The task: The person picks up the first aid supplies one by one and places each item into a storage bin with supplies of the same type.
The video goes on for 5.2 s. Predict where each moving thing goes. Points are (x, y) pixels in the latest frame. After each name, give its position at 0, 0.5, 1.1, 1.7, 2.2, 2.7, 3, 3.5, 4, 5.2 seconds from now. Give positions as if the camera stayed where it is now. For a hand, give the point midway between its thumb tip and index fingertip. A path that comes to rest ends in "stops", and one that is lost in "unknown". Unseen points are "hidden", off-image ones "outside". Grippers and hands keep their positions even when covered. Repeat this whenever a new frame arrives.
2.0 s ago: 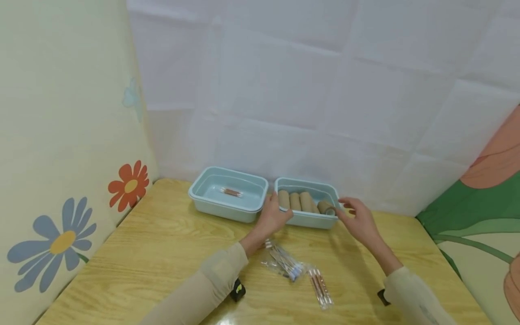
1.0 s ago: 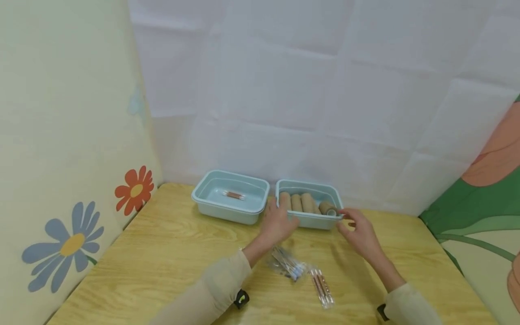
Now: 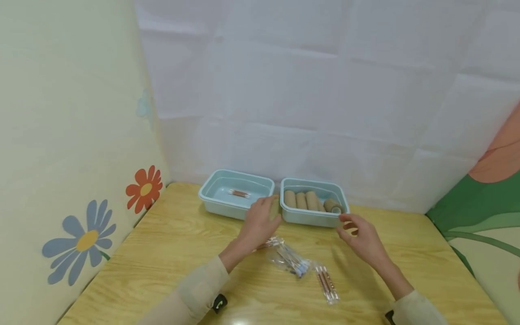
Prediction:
small pack of brown cotton swabs: (327, 284) (327, 284) (327, 284) (326, 285) (326, 285) (329, 278) (331, 278) (330, 268) (327, 257) (281, 219)
left hand: (261, 203) (243, 199) (206, 186) (201, 189) stops
right hand: (320, 222) (315, 228) (310, 248) (306, 274) (304, 281) (308, 277) (310, 274) (310, 266) (306, 248) (264, 213)

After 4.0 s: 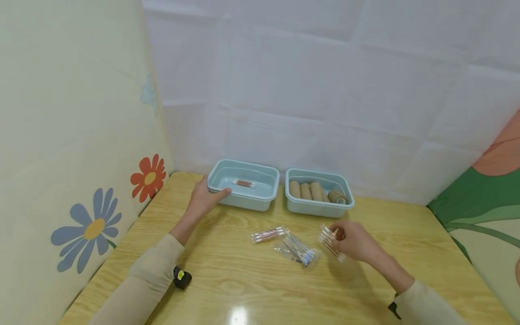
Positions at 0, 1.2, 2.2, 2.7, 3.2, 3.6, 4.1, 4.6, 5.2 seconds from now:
small pack of brown cotton swabs: (332, 244) (287, 207) (260, 181) hidden hidden hidden hidden hidden hidden
right hand: (312, 236) (270, 201) (243, 178) (239, 187) (245, 195) (254, 207) (259, 222) (260, 230) (262, 230)

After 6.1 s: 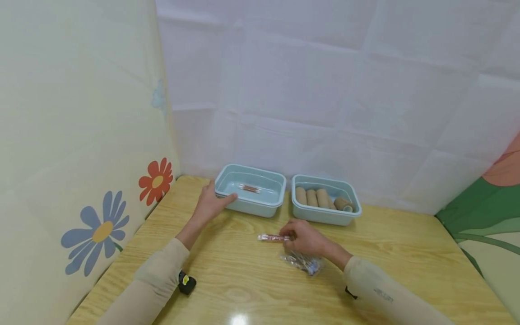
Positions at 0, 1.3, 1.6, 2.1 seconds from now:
slim pack of brown cotton swabs: (275, 238) (276, 224) (275, 217) (266, 197)
right hand: (265, 238) (266, 224) (265, 218) (257, 200)

